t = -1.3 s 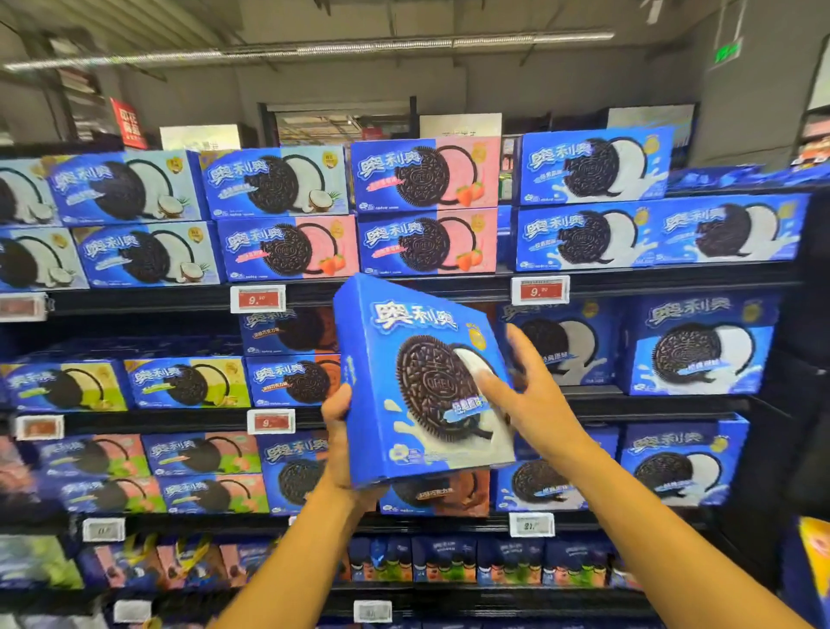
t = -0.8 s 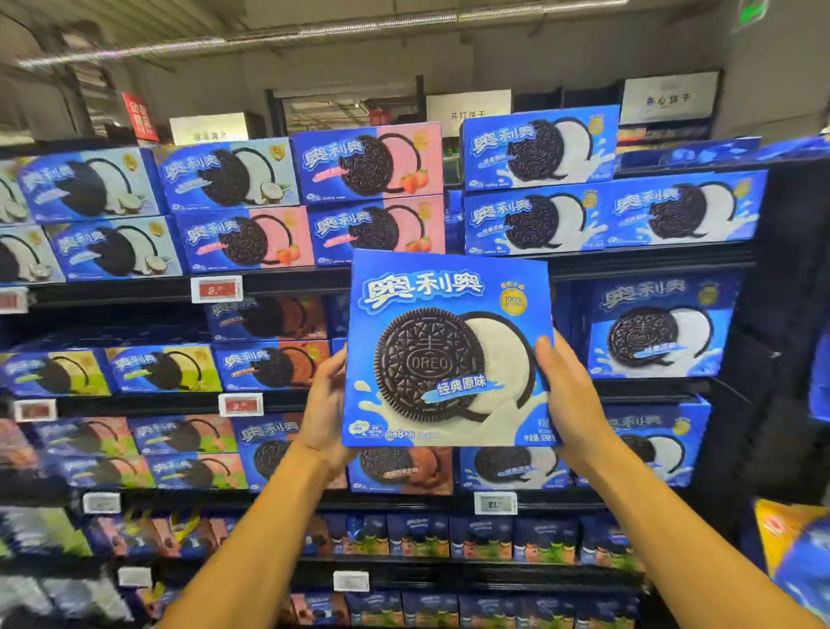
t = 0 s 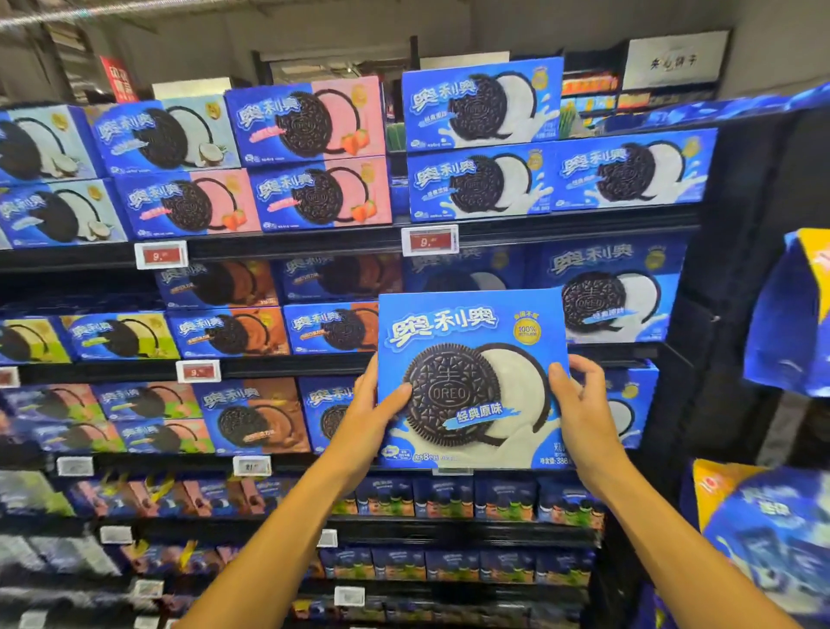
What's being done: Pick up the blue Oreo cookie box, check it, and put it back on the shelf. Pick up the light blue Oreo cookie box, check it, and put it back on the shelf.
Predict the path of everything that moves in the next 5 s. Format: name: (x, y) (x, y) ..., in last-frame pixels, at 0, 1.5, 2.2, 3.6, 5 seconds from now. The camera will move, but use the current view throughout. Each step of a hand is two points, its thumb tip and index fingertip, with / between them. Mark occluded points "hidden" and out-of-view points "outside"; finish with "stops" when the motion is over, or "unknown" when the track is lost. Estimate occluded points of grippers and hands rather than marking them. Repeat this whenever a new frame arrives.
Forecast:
large blue Oreo cookie box: (473, 380) (467, 310) stops
left hand: (414, 390)/(399, 349) (421, 297)/(406, 290) (429, 305)/(406, 295) (404, 246)/(414, 234) (120, 137)/(101, 100)
right hand: (549, 366)/(555, 357) (521, 295)/(533, 285) (520, 322)/(539, 282) (516, 227)/(509, 229) (180, 116)/(193, 76)

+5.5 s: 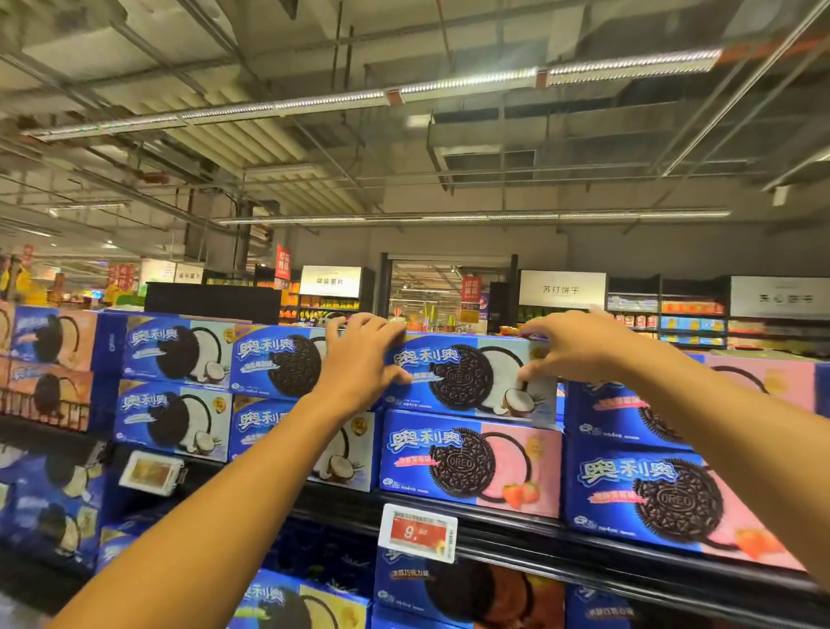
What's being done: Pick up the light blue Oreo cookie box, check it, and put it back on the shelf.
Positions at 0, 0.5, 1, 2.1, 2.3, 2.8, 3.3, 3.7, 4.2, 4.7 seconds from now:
light blue coconut Oreo box: (469, 377) (477, 335) (565, 385) (583, 521) (530, 505) (438, 468) (439, 449) (477, 458) (470, 454) (412, 425)
left hand: (413, 369)/(402, 328) (409, 342)/(396, 273) (454, 384)/(414, 325) (398, 508)/(423, 447) (365, 494)/(386, 434) (293, 465)/(306, 415) (304, 444)/(318, 396) (366, 508)/(367, 412) (355, 495)/(344, 413) (306, 445)/(305, 398)
right hand: (512, 365)/(515, 323) (552, 316)/(552, 270) (767, 357)/(743, 301) outside/(783, 492) (708, 555)/(695, 485) (539, 496)/(549, 436) (524, 473)/(527, 433) (540, 474)/(519, 454) (538, 474)/(519, 456) (493, 450)/(517, 425)

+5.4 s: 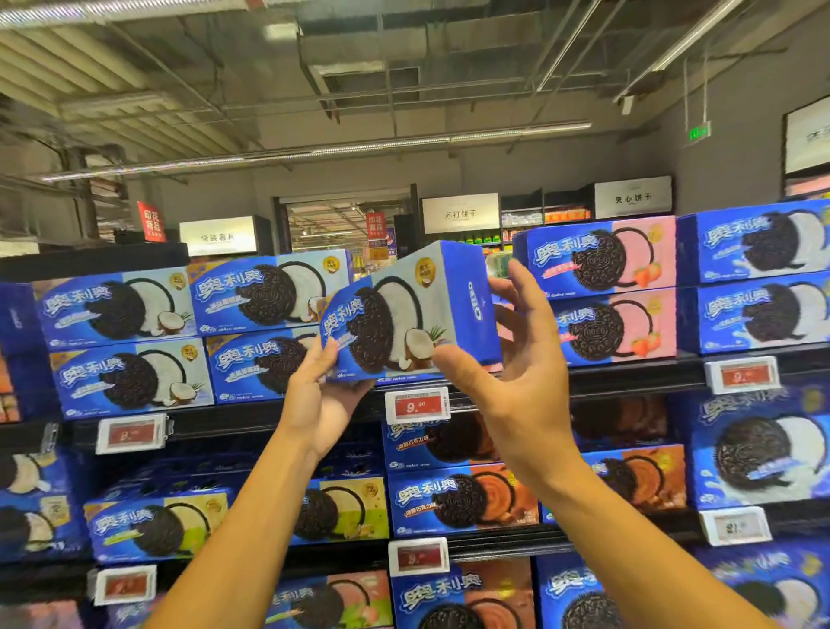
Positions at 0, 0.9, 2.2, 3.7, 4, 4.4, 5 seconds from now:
light blue coconut Oreo box: (402, 315) (473, 316) (512, 313) (497, 341) (505, 334) (502, 341) (496, 345)
left hand: (340, 343)/(354, 323) (392, 335)/(384, 311) (429, 350)/(394, 295) (383, 350)/(413, 343) (384, 338)/(417, 346) (382, 336)/(411, 333) (401, 342)/(431, 327)
right hand: (436, 352)/(501, 265) (560, 340)/(598, 282) (579, 344)/(602, 300) (596, 323)/(573, 316) (602, 313)/(580, 319) (601, 322)/(573, 324) (570, 360)/(559, 339)

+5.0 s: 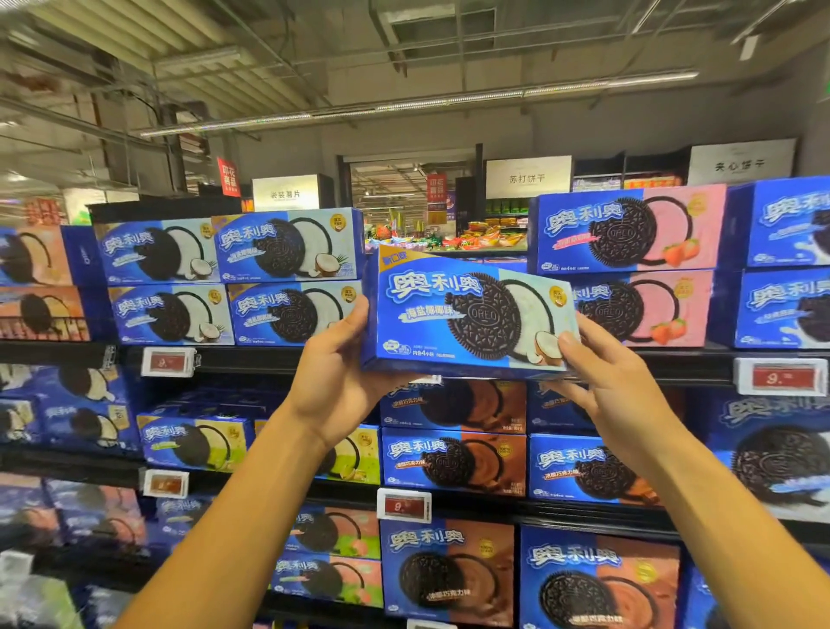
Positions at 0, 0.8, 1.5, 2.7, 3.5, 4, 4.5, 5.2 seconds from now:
light blue coconut Oreo box: (472, 314) (550, 283) (504, 343) (401, 454) (387, 504) (325, 505) (343, 532) (360, 546)
left hand: (368, 301)/(407, 289) (443, 294)/(445, 267) (381, 339)/(389, 313) (290, 454)/(310, 432) (289, 517)/(316, 489) (272, 516)/(323, 488) (250, 533)/(307, 508) (271, 557)/(268, 513)
right hand: (556, 338)/(546, 314) (650, 277)/(586, 260) (618, 341)/(561, 329) (497, 452)/(466, 433) (436, 512)/(427, 487) (334, 536)/(334, 493) (420, 529)/(422, 499) (439, 550)/(457, 509)

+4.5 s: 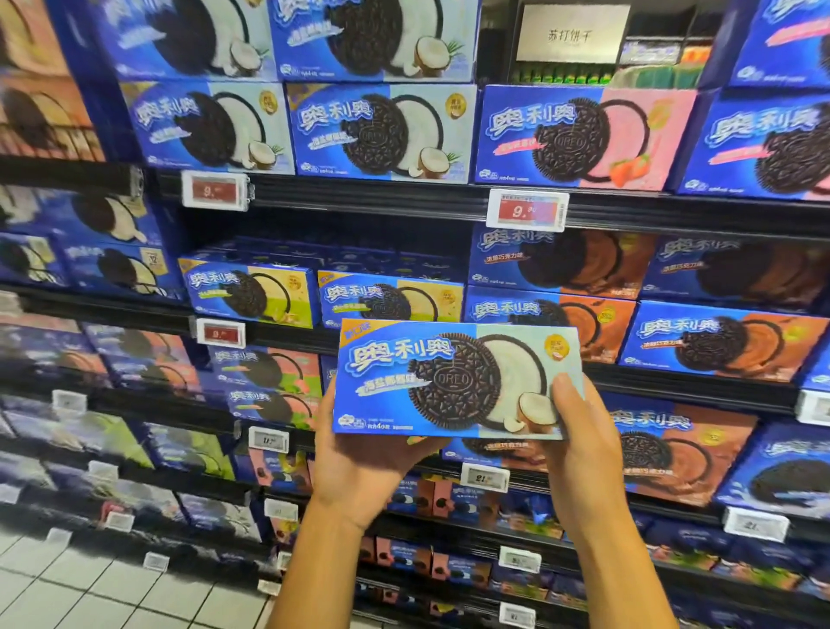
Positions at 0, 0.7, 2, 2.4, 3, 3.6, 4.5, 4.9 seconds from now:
light blue coconut Oreo box: (458, 380) (480, 394) (487, 370) (506, 375) (501, 377) (472, 384) (440, 377) (458, 362)
left hand: (360, 374)/(409, 356) (385, 398)/(374, 356) (377, 399)/(359, 349) (422, 406)/(406, 341) (408, 401)/(398, 354) (364, 395)/(372, 374) (338, 396)/(359, 396) (334, 337)/(374, 347)
right hand: (554, 380)/(538, 354) (573, 401)/(580, 365) (569, 408)/(583, 368) (565, 415)/(575, 384) (566, 419)/(576, 388) (564, 393)/(591, 356) (524, 392)/(549, 346) (596, 342)/(552, 348)

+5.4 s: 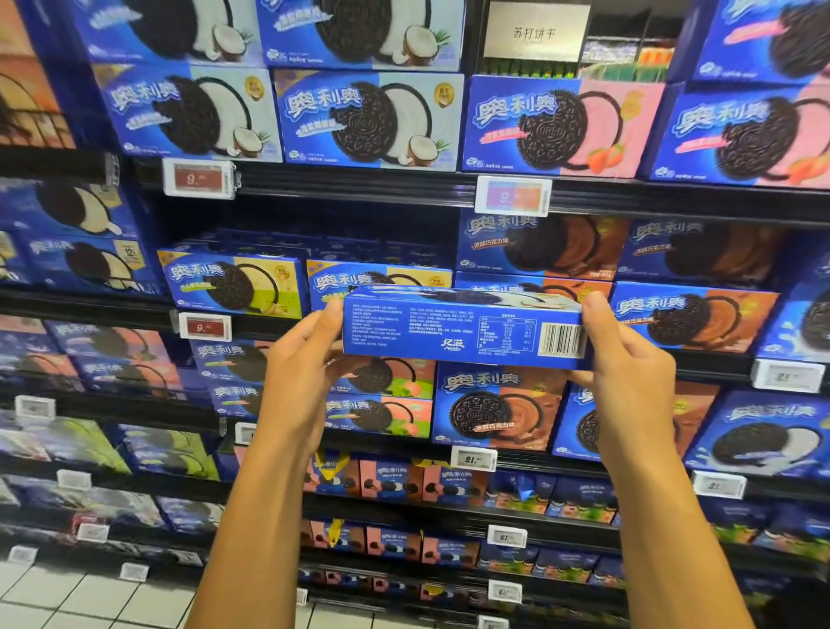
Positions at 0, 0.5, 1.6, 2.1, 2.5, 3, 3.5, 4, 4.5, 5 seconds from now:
light blue coconut Oreo box: (463, 327) (466, 299) (447, 278) (442, 263) (437, 250) (470, 227) (529, 252) (554, 210) (611, 45) (593, 17)
left hand: (335, 305)/(369, 309) (363, 322)/(348, 282) (317, 254)/(381, 238) unknown
right hand: (593, 297)/(556, 315) (571, 339)/(577, 290) (545, 294)/(575, 241) unknown

